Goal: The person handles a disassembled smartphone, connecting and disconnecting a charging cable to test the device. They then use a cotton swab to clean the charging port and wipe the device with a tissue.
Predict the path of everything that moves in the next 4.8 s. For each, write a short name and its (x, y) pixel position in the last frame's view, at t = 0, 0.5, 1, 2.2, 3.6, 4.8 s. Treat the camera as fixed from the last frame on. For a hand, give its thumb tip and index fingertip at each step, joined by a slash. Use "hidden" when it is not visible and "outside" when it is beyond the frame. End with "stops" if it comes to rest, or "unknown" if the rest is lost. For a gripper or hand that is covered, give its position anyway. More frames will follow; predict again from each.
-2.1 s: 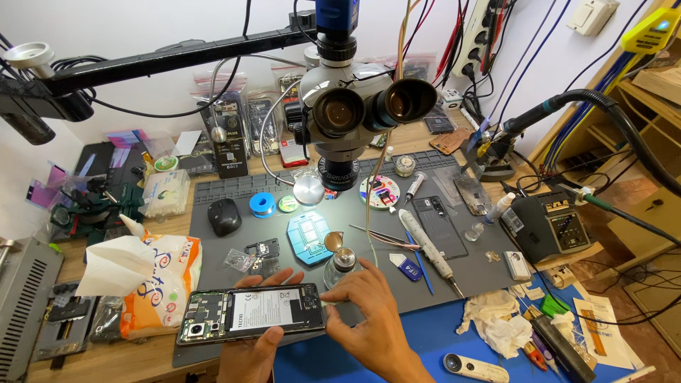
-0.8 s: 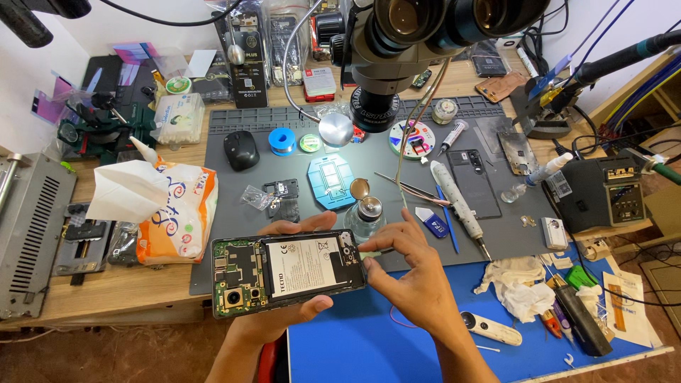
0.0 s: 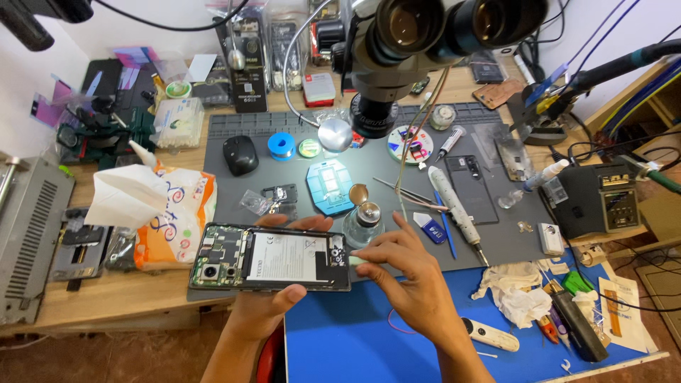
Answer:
opened smartphone with exposed battery: (270, 260) (274, 258) (267, 252) (274, 244) (55, 251) (187, 254)
pale green charging cable: (399, 181) (400, 171) (397, 173) (396, 198) stops
white tissue sheet: (126, 197) (126, 197) (126, 197) (126, 197) (70, 127) (280, 226)
left hand: (300, 283)/(288, 222) (300, 282)/(287, 223) (285, 273)/(283, 217) (252, 245)/(296, 217) (6, 259)/(75, 214) (186, 281)/(215, 207)
right hand: (360, 265)/(355, 253) (353, 265)/(350, 250) (371, 259)/(371, 253) (330, 267)/(326, 280) (100, 109)/(114, 107) (271, 273)/(283, 262)

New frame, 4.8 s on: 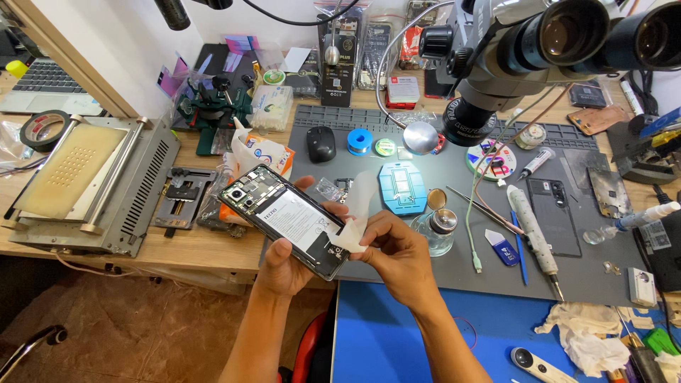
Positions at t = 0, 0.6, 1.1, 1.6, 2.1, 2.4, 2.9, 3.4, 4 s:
opened smartphone with exposed battery: (285, 220) (286, 214) (266, 208) (282, 208) (284, 206) (301, 211) (301, 213) (311, 218) (313, 219)
pale green charging cable: (470, 213) (470, 213) (470, 213) (470, 213) (470, 213) (470, 213) (486, 188) (483, 195) (482, 189)
white tissue sheet: (359, 213) (358, 219) (353, 222) (346, 227) (505, 261) (478, 241) (491, 248) (488, 243) (486, 252)
left hand: (287, 243)/(310, 183) (279, 230)/(303, 180) (256, 229)/(282, 170) (276, 228)/(296, 173) (286, 226)/(301, 172) (306, 238)/(317, 179) (307, 236)/(320, 180) (316, 238)/(331, 184) (318, 239)/(333, 186)
right hand: (349, 255)/(362, 246) (343, 244)/(351, 241) (370, 247)/(369, 231) (340, 256)/(351, 235) (534, 284)/(530, 268) (476, 262)/(480, 266) (490, 261)/(487, 276) (483, 268)/(483, 280) (502, 261)/(506, 249)

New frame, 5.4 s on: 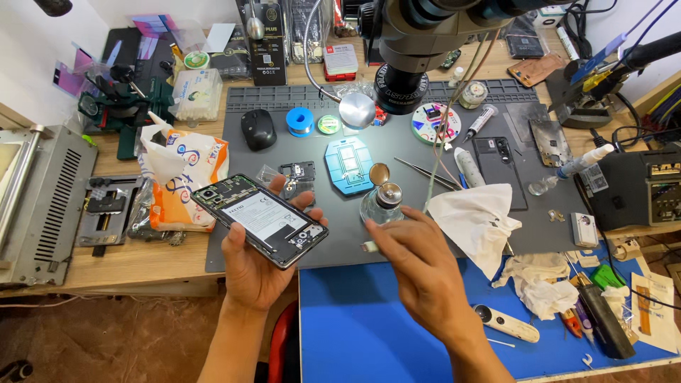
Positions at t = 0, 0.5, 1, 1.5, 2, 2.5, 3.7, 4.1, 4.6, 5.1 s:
opened smartphone with exposed battery: (261, 219) (253, 223) (249, 224) (250, 222) (245, 220) stops
pale green charging cable: (433, 176) (433, 182) (441, 183) (467, 181) (494, 162) (500, 163) (489, 164) stops
left hand: (235, 226)/(280, 182) (247, 237)/(274, 179) (265, 244)/(269, 179) (269, 244)/(271, 180) (260, 239)/(263, 182) (263, 239)/(266, 181) (265, 236)/(266, 187) stops
right hand: (388, 245)/(372, 224) (345, 259)/(348, 252) stops

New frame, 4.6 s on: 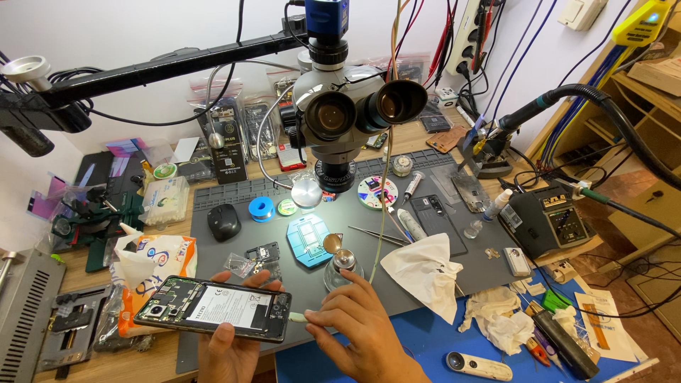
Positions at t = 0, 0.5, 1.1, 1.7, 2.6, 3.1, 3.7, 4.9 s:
opened smartphone with exposed battery: (213, 309) (213, 308) (215, 307) (218, 305) (219, 303) (260, 297) (260, 292) (237, 303)
pale green charging cable: (381, 229) (381, 228) (381, 229) (381, 229) (381, 225) (370, 230) (364, 230) (372, 221)
left hand: (227, 319)/(227, 276) (227, 319)/(228, 275) (230, 317)/(230, 277) (236, 314)/(232, 276) (236, 311)/(232, 276) (276, 296)/(243, 277) (265, 294)/(242, 275) (256, 303)/(210, 265)

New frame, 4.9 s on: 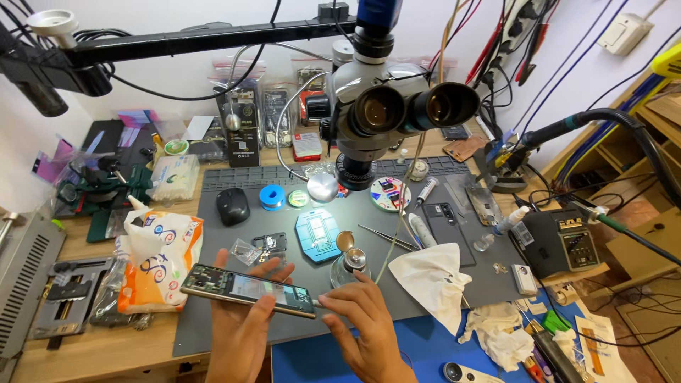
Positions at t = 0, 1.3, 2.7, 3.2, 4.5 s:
opened smartphone with exposed battery: (248, 290) (243, 306) (326, 298) (474, 268) (352, 347)
pale green charging cable: (398, 223) (411, 229) (502, 149) stops
left hand: (268, 293)/(224, 249) (261, 328)/(230, 255) (296, 277)/(321, 251) (499, 285)/(456, 220) (382, 368)/(333, 287)
right hand: (324, 315)/(320, 303) (328, 311)/(328, 308) (475, 280)/(466, 303) (598, 258)/(577, 281) outside

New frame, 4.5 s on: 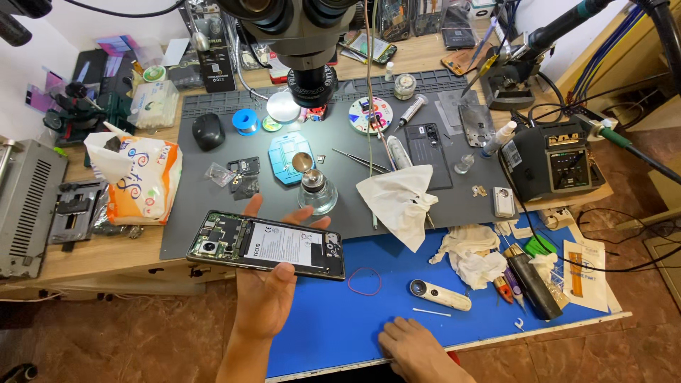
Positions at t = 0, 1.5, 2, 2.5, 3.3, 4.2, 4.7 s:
opened smartphone with exposed battery: (267, 246) (618, 13) outside outside (664, 32) (662, 33) outside
left hand: (284, 261)/(261, 196) (649, 21)/outside outside (675, 5)/outside (676, 74)/outside outside outside
right hand: (394, 362)/(383, 340) outside outside outside outside outside outside

